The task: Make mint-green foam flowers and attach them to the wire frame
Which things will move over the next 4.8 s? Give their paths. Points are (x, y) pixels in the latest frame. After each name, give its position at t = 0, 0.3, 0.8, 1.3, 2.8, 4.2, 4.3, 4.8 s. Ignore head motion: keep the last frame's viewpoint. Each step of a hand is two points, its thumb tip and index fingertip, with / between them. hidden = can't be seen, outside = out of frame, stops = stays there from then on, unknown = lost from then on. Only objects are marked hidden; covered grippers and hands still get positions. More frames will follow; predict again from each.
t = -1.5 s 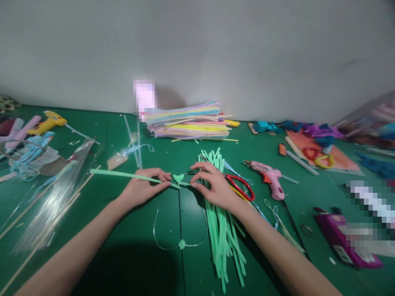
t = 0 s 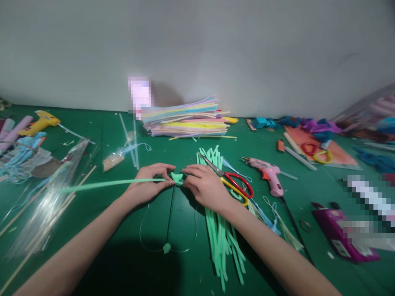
wire frame with mint-green flower pieces: (177, 177) (176, 176) (180, 170) (209, 139) (225, 159) (229, 187) (229, 187) (239, 188)
mint-green pipe cleaner: (122, 183) (116, 182) (117, 172) (161, 130) (141, 223) (214, 263) (208, 268) (217, 243)
left hand: (176, 181)/(167, 185) (174, 181)/(166, 185) (175, 178)/(171, 178) (146, 144)/(143, 142) (200, 157)/(217, 155) (195, 194)/(219, 209) (196, 193)/(213, 206) (202, 196)/(231, 210)
right hand: (188, 183)/(184, 187) (190, 182)/(186, 188) (185, 182)/(188, 180) (209, 150)/(212, 139) (260, 168)/(281, 154) (249, 185)/(246, 179) (249, 184)/(244, 183) (316, 145)/(305, 156)

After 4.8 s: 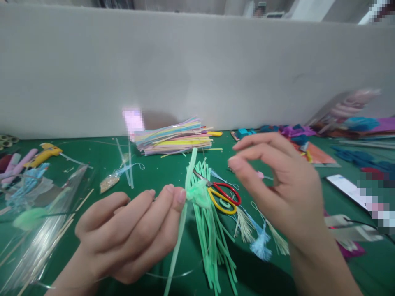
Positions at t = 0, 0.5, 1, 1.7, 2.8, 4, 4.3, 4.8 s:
wire frame with mint-green flower pieces: (197, 194) (196, 197) (198, 194) (186, 169) (186, 166) (176, 160) (176, 160) (182, 165)
mint-green pipe cleaner: (180, 237) (176, 245) (174, 254) (176, 228) (80, 140) (84, 160) (91, 161) (101, 161)
left hand: (172, 203)/(190, 211) (168, 207)/(179, 213) (168, 207)/(182, 208) (168, 172)/(178, 173) (183, 180)/(181, 171) (174, 167)/(169, 171) (174, 168)/(170, 175) (180, 174)/(174, 179)
right hand: (238, 159)/(236, 166) (208, 187)/(203, 190) (239, 157)/(234, 192) (206, 166)/(204, 167) (188, 180)/(187, 179) (191, 178)/(193, 178) (193, 174)/(188, 170) (201, 173)/(199, 172)

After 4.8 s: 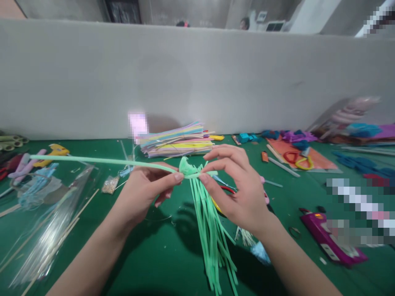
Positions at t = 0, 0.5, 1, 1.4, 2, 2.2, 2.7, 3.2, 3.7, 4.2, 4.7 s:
wire frame with mint-green flower pieces: (187, 168) (191, 176) (189, 176) (191, 180) (184, 170) (185, 169) (187, 176) (196, 196) (193, 188) (187, 191) (187, 187)
mint-green pipe cleaner: (114, 162) (116, 180) (120, 182) (117, 186) (107, 183) (103, 187) (107, 189) (130, 171) (233, 143) (118, 145) (241, 131)
left hand: (185, 176)/(179, 180) (192, 185)/(186, 183) (191, 185)/(186, 187) (193, 190)/(187, 189) (188, 179)/(179, 179) (188, 178)/(180, 177) (190, 184)/(186, 185) (186, 206)/(186, 209) (194, 196)/(186, 200) (186, 191)/(182, 198) (183, 189)/(187, 196)
right hand: (204, 175)/(203, 174) (204, 173)/(203, 182) (197, 185)/(196, 178) (201, 176)/(198, 182) (203, 169)/(212, 157) (202, 177)/(200, 172) (195, 178)/(193, 174) (182, 187)/(181, 186) (201, 172)/(202, 174) (195, 182)/(187, 180) (189, 182)/(190, 179)

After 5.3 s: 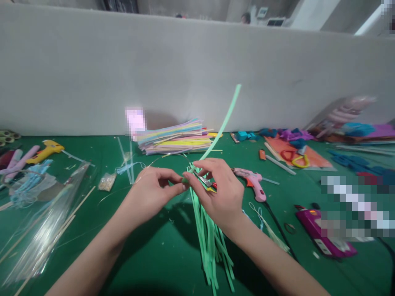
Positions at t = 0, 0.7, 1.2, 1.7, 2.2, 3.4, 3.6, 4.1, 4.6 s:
wire frame with mint-green flower pieces: (186, 180) (189, 176) (188, 177) (186, 164) (199, 166) (180, 183) (182, 184) (177, 165) (191, 156)
mint-green pipe cleaner: (223, 126) (172, 167) (165, 168) (165, 152) (178, 106) (138, 145) (136, 148) (157, 138) (178, 138)
left hand: (187, 184)/(184, 190) (189, 186)/(190, 188) (187, 182)/(189, 188) (177, 168)/(182, 165) (167, 168)/(185, 151) (176, 178)/(174, 177) (178, 179)/(175, 178) (172, 165)/(173, 167) (179, 170)/(182, 162)
right hand: (189, 174)/(194, 166) (186, 178)/(184, 171) (188, 179)/(185, 177) (211, 151)/(205, 170) (199, 159)/(191, 171) (187, 172)/(187, 180) (186, 171)/(190, 181) (179, 171)/(177, 171) (196, 156)/(194, 161)

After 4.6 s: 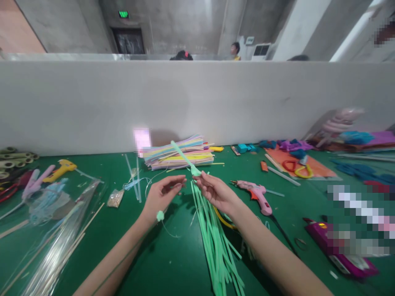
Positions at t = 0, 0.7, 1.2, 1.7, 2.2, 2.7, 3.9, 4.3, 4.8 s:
wire frame with mint-green flower pieces: (195, 171) (185, 188) (181, 196) (178, 200) (174, 194) (175, 192) (177, 193) (174, 191) (174, 191)
mint-green pipe cleaner: (183, 155) (175, 233) (165, 246) (185, 255) (161, 250) (160, 251) (190, 170) (202, 172) (202, 172)
scissors with red and yellow handles: (220, 212) (220, 212) (218, 201) (226, 196) (222, 199) (210, 209) (208, 203) (206, 201) (207, 200)
left hand: (184, 185)/(186, 177) (187, 197)/(188, 201) (182, 205)/(183, 210) (179, 217)/(176, 219) (178, 205)/(178, 206) (176, 203)/(176, 200) (180, 204)/(178, 199) (175, 201)/(173, 197) (173, 203)/(171, 188)
right hand: (199, 171)/(198, 176) (207, 178)/(204, 177) (235, 207)/(231, 195) (230, 203)/(229, 190) (216, 224)/(221, 191) (214, 215)/(216, 194) (213, 205)/(213, 204) (210, 201)/(213, 201) (203, 207)/(208, 186)

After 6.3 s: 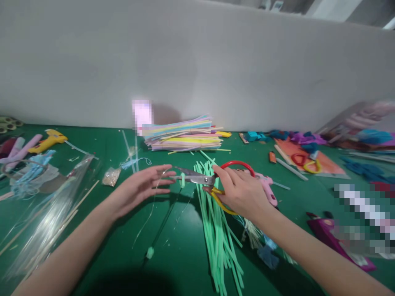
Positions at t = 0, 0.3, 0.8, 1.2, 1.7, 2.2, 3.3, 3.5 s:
wire frame with mint-green flower pieces: (183, 180) (179, 181) (178, 181) (177, 179) (178, 179) (176, 177) (194, 180) (192, 190)
scissors with red and yellow handles: (210, 181) (203, 180) (199, 180) (197, 177) (196, 179) (204, 167) (183, 199) (183, 199)
left hand: (161, 171)/(173, 168) (169, 167)/(176, 157) (160, 160)/(178, 165) (159, 161)/(176, 164) (158, 161)/(176, 165) (157, 162)/(173, 167) (165, 178)/(166, 174) (184, 196)/(186, 181)
right hand: (211, 182)/(216, 168) (201, 185)/(209, 168) (198, 188)/(207, 167) (197, 181)/(205, 165) (198, 178)/(205, 172) (200, 171)/(214, 168) (189, 185)/(194, 182) (185, 194)/(190, 191)

